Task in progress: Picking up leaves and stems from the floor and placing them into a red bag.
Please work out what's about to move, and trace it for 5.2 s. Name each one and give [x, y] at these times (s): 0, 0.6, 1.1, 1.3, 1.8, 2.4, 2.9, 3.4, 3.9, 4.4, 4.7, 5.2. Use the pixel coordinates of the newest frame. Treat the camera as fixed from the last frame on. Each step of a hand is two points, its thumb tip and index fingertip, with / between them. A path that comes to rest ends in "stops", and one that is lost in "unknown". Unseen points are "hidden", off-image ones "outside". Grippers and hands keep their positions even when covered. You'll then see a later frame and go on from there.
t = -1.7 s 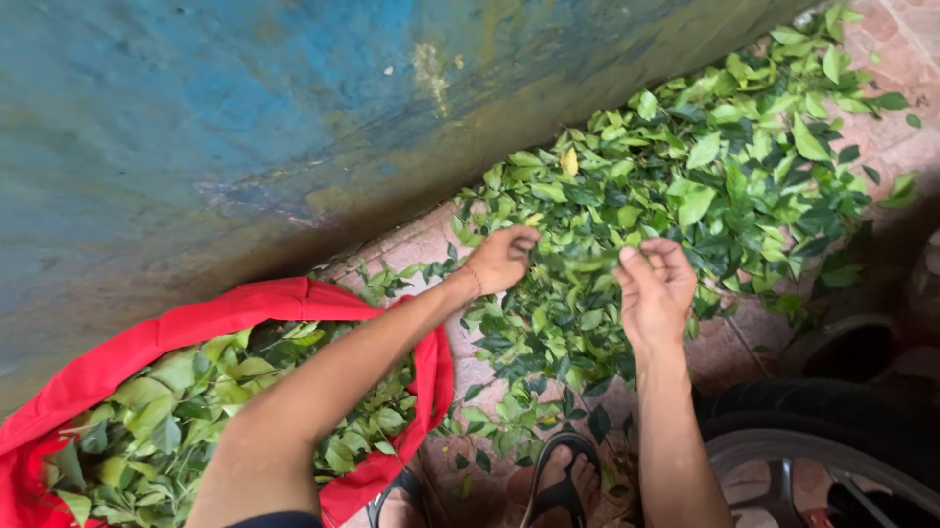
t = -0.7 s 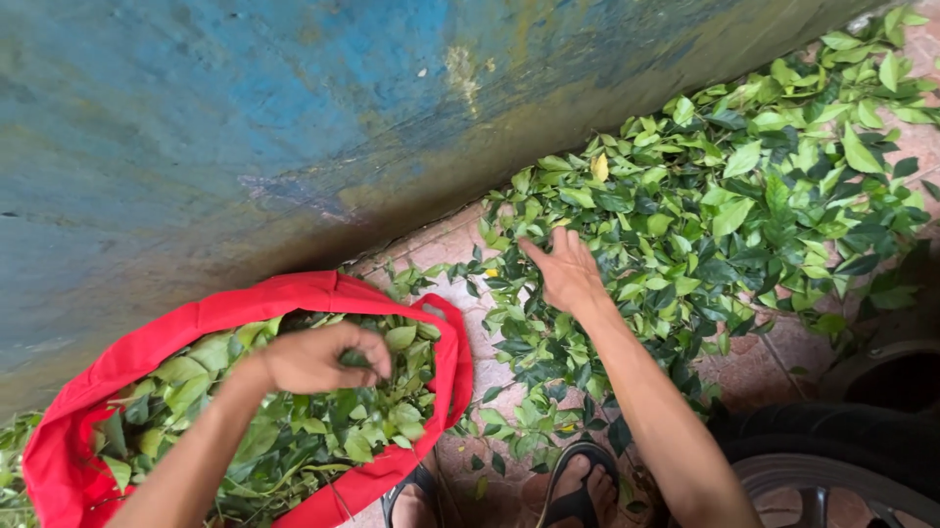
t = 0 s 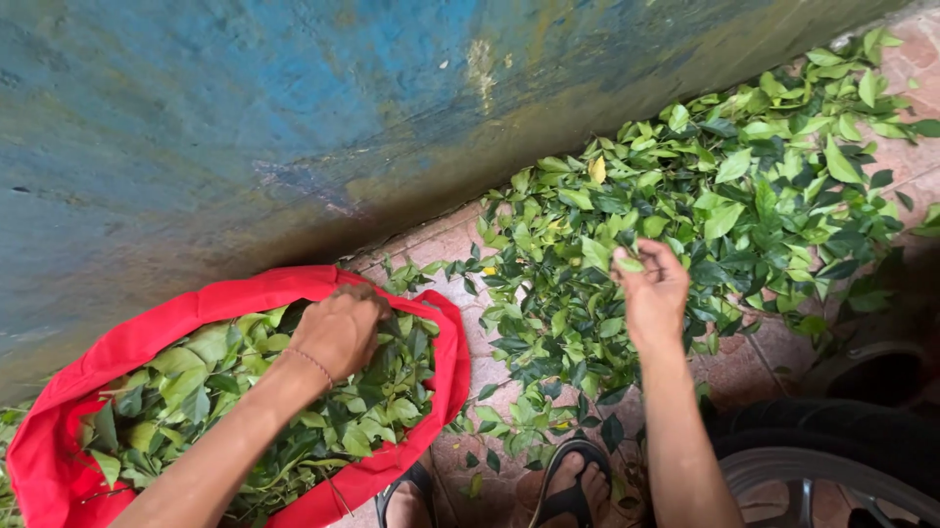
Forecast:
red fabric bag: [242, 399] [248, 394] [258, 382] [258, 382] [258, 382] [258, 382] [258, 382] [256, 420] [263, 404] stops
handful of green leaves: hidden hidden hidden hidden [534, 215] [542, 277] [387, 353] hidden hidden hidden hidden hidden
twig with small bright leaves: hidden hidden hidden hidden [664, 282] [652, 277] [632, 272] [626, 275] [599, 281] [526, 320] [520, 317] [492, 332]
left hand: [368, 332]/[383, 309] [360, 305]/[375, 299] [469, 258]/[472, 249] [513, 238]/[508, 211] [534, 236]/[529, 221] [524, 251]/[530, 250] [362, 346]/[372, 335] [311, 339]/[309, 338] [385, 373]/[381, 363] [536, 348]/[528, 308] [501, 327]/[504, 315] [463, 321]/[468, 313]
right hand: [613, 257]/[621, 244] [410, 387]/[376, 360] [558, 307]/[559, 285] [587, 317]/[603, 295] [682, 287]/[688, 279] [673, 281]/[681, 275] [651, 277]/[658, 272] [641, 282]/[648, 277] [611, 292]/[617, 283] [537, 326]/[535, 313] [532, 331]/[529, 310] [515, 330]/[516, 313]

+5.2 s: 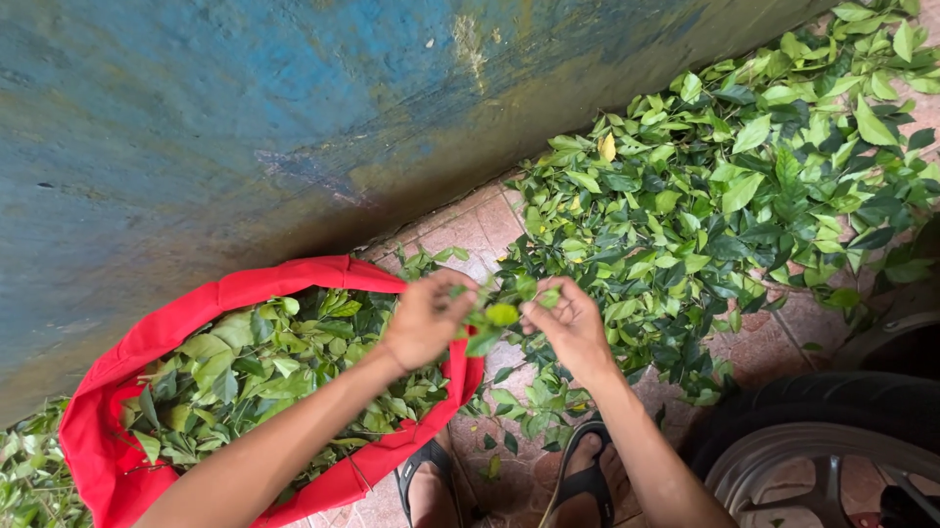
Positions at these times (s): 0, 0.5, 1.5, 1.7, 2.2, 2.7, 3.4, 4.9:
red fabric bag: [272, 390] [272, 390] [272, 390] [272, 390] [290, 360] [300, 360] [298, 362] [294, 372]
twig with small bright leaves: [502, 312] [473, 298] hidden hidden hidden hidden hidden hidden
left hand: [472, 301]/[477, 293] [378, 343]/[373, 322] [431, 353]/[434, 331] [436, 339]/[442, 319] [472, 325]/[475, 310] [490, 336]/[493, 316] [501, 347]/[508, 327] [626, 264]/[621, 249]
right hand: [527, 310]/[528, 293] [484, 304]/[481, 291] [541, 311]/[537, 303] [586, 322]/[588, 297] [591, 316]/[589, 303] [595, 316]/[600, 308] [605, 319]/[610, 308] [631, 283]/[630, 275]

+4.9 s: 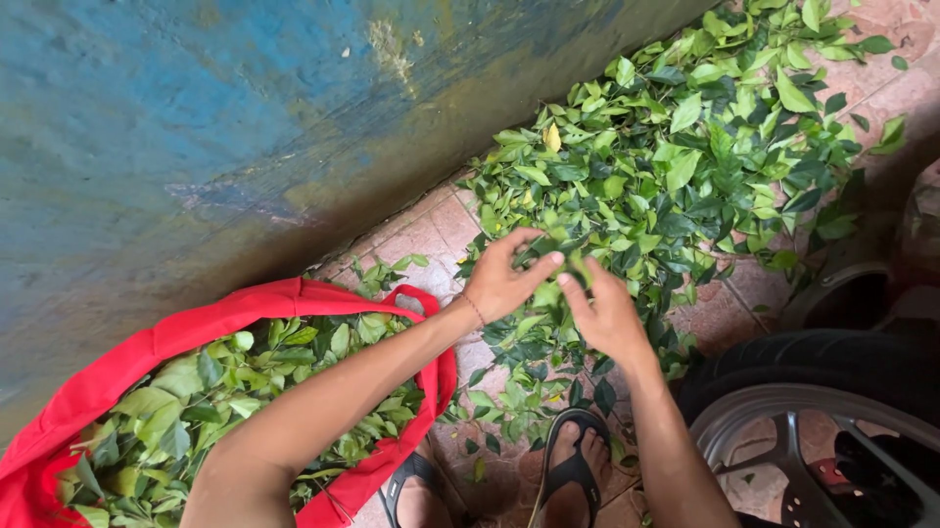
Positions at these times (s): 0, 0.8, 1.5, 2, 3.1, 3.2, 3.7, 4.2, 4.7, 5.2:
dark sprig with a pale tip: [555, 252] [398, 135] [391, 199] [387, 270] hidden hidden hidden hidden hidden hidden
sprig with broad leaves: hidden hidden hidden [496, 272] [412, 342] [410, 339] [424, 334] [478, 338] [411, 317] hidden
left hand: [557, 260]/[551, 245] [424, 156]/[428, 152] [403, 220]/[410, 217] [382, 284]/[377, 298] [397, 326]/[404, 330] [393, 318]/[402, 322] [408, 311]/[417, 315] [450, 355]/[448, 357] [348, 376]/[335, 363] [272, 377]/[267, 348]
right hand: [567, 276]/[567, 268] [534, 295]/[547, 297] [448, 321]/[457, 313] [514, 284]/[510, 263] [424, 358]/[417, 353] [432, 354]/[423, 350] [452, 349]/[449, 350] [470, 344]/[471, 332] [403, 376]/[403, 369] [469, 241]/[457, 223]

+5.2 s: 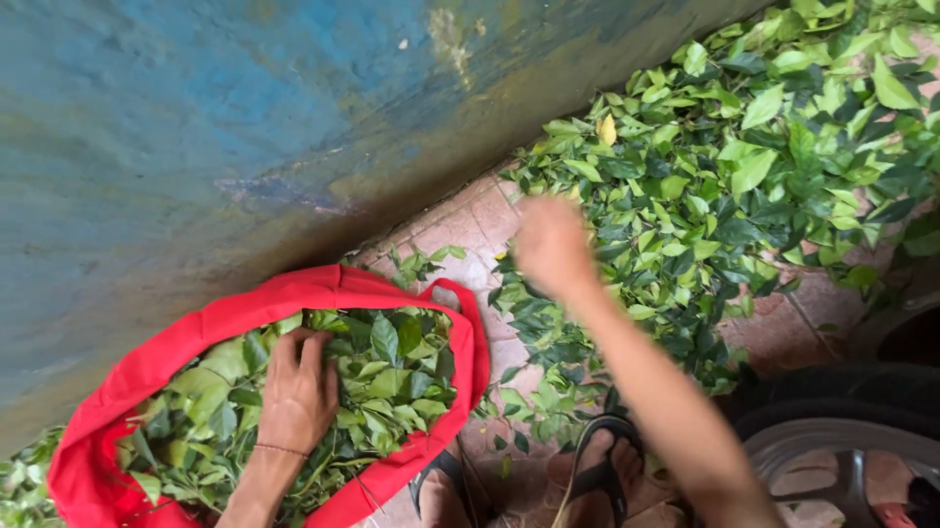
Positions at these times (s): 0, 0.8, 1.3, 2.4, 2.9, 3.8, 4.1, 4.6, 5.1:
thin stem with long leaves: hidden [677, 157] [605, 254] [606, 265] [578, 290] [577, 309] [573, 310] [564, 307] [562, 303]
left hand: [327, 363]/[324, 335] [331, 342]/[312, 317] [599, 258]/[590, 208] [492, 325]/[468, 282] [573, 293]/[568, 292] [559, 333]/[538, 303] [569, 311]/[563, 306] [557, 313]/[556, 301] [555, 311]/[549, 308]
right hand: [530, 237]/[518, 216] [697, 158]/[703, 148] [632, 257]/[629, 247] [640, 268]/[632, 255] [602, 300]/[596, 289] [604, 305]/[579, 265] [587, 323]/[574, 273] [569, 318]/[570, 282] [566, 322]/[578, 306]

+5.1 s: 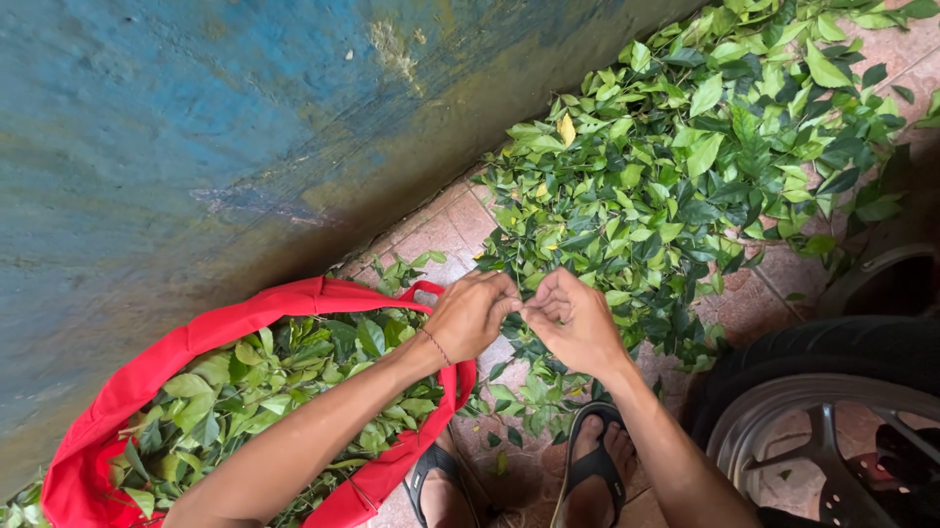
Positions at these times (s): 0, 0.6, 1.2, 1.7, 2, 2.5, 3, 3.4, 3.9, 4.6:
red fabric bag: [261, 409] [261, 409] [261, 409] [261, 409] [261, 409] [261, 409] [261, 409] [261, 409] [261, 409] [241, 433]
thin stem with long leaves: [521, 296] [559, 288] [529, 302] [506, 313] [560, 300] [435, 334] hidden hidden hidden hidden
left hand: [515, 304]/[509, 301] [393, 375]/[378, 355] [502, 314]/[516, 287] [481, 336]/[492, 335] [511, 359]/[520, 363] [405, 306]/[416, 303] [380, 401]/[380, 382] [413, 410]/[401, 399] [347, 350]/[360, 333] [372, 369]/[389, 353]
right hand: [527, 315]/[538, 298] [571, 294]/[572, 280] [546, 316]/[543, 315] [517, 320]/[521, 315] [577, 288]/[573, 280] [460, 337]/[454, 308] [571, 249]/[565, 226] [551, 244]/[551, 235] [580, 249]/[590, 241] [462, 345]/[444, 333]

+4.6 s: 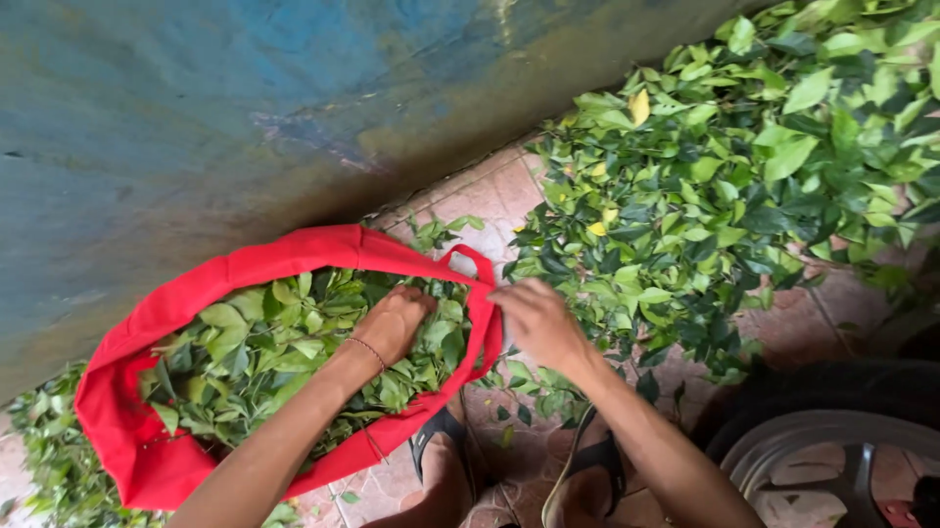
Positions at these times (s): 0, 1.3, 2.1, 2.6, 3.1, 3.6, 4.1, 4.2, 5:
red fabric bag: [291, 364] [318, 364] [315, 361] [315, 360] [306, 364] [307, 361] [306, 362] [306, 363] [307, 372]
bunch of dark and light leaves: hidden hidden hidden hidden hidden hidden [567, 292] [566, 292] [745, 337]
left hand: [414, 320]/[433, 306] [483, 302]/[498, 293] [507, 272]/[512, 272] [501, 276]/[513, 272] [499, 274]/[509, 272] [497, 278]/[508, 273] [495, 280]/[507, 274] [496, 280]/[507, 274] [419, 232]/[424, 223]
right hand: [509, 310]/[491, 295] [523, 376]/[522, 356] [520, 387]/[512, 374] [594, 311]/[587, 298] [613, 308]/[611, 296] [617, 305]/[618, 300] [569, 304]/[570, 296] [570, 308]/[569, 299] [648, 341]/[670, 344]

